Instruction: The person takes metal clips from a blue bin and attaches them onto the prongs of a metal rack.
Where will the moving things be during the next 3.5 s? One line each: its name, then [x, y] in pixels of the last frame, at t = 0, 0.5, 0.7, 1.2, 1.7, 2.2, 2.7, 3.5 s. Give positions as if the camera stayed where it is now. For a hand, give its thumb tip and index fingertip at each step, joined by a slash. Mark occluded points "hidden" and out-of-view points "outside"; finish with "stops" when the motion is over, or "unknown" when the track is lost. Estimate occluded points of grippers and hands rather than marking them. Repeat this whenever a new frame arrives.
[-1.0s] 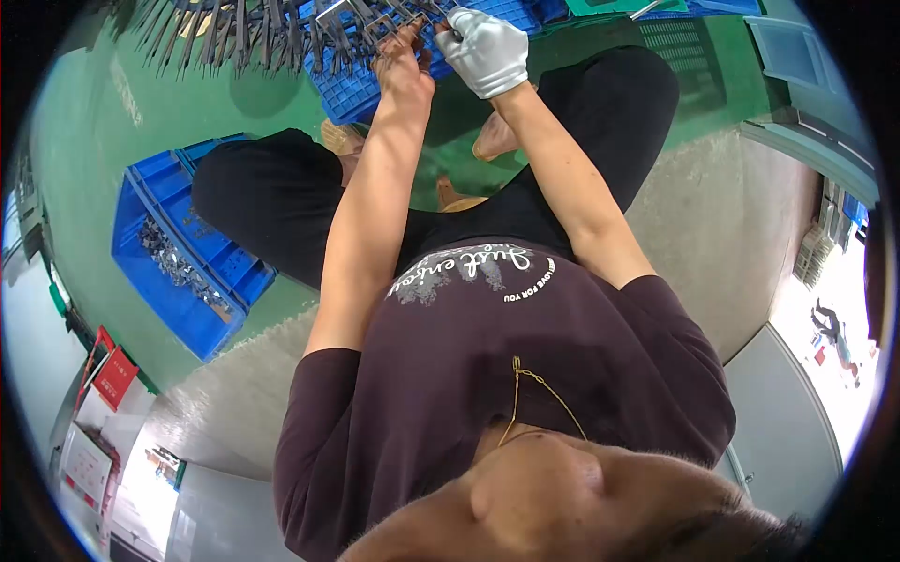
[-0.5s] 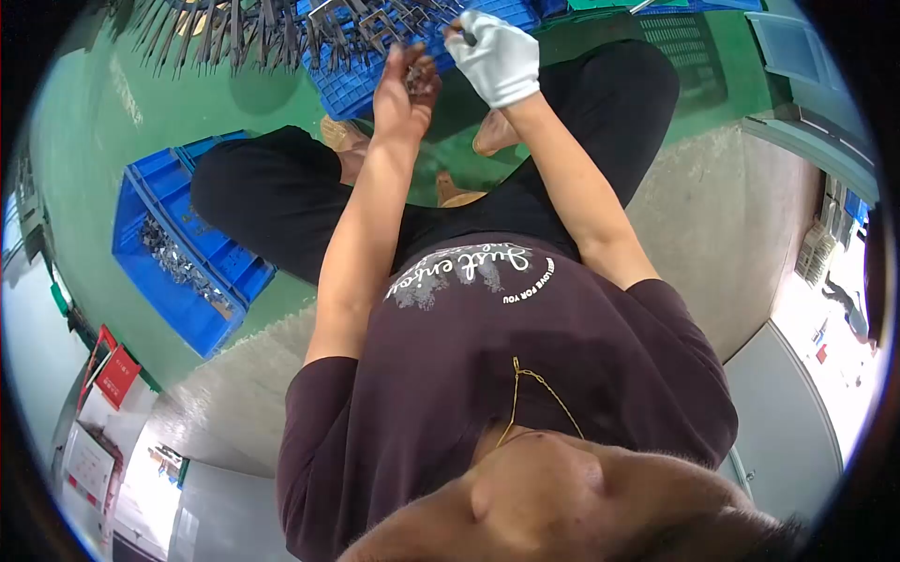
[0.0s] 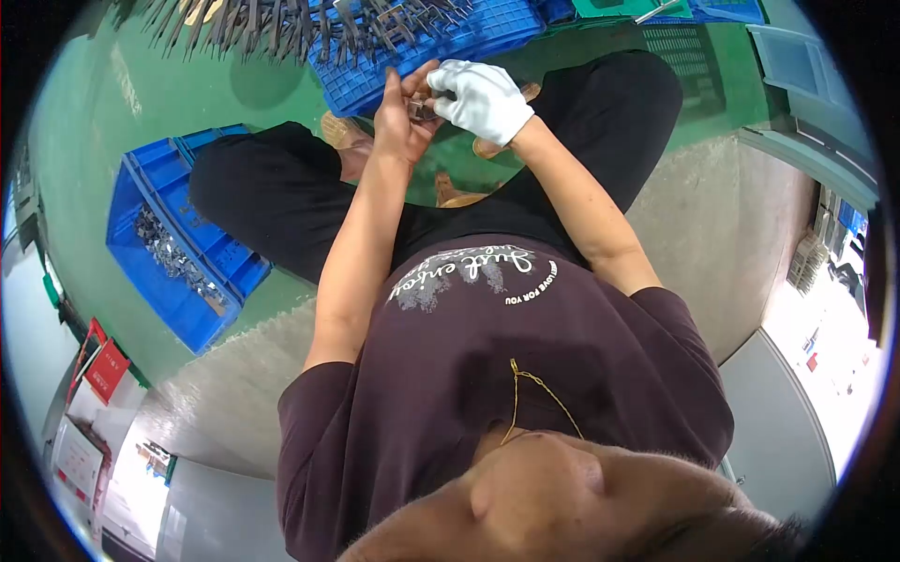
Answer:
small metal clip: hidden [430, 80] [422, 68] [431, 63] [420, 47] hidden hidden hidden
left hand: [389, 71]/[435, 66] [408, 72]/[421, 77] [408, 70]/[414, 69] [404, 55]/[415, 53] [377, 37]/[388, 38] [389, 34]/[391, 39] [392, 31]/[395, 28] [392, 35]/[398, 34]
right hand: [434, 100]/[438, 85] [441, 85]/[438, 73] [439, 77]/[444, 68] [437, 77]/[438, 74] [430, 56]/[430, 49] [423, 53]/[425, 48] [425, 51]/[423, 48] [412, 53]/[424, 56]

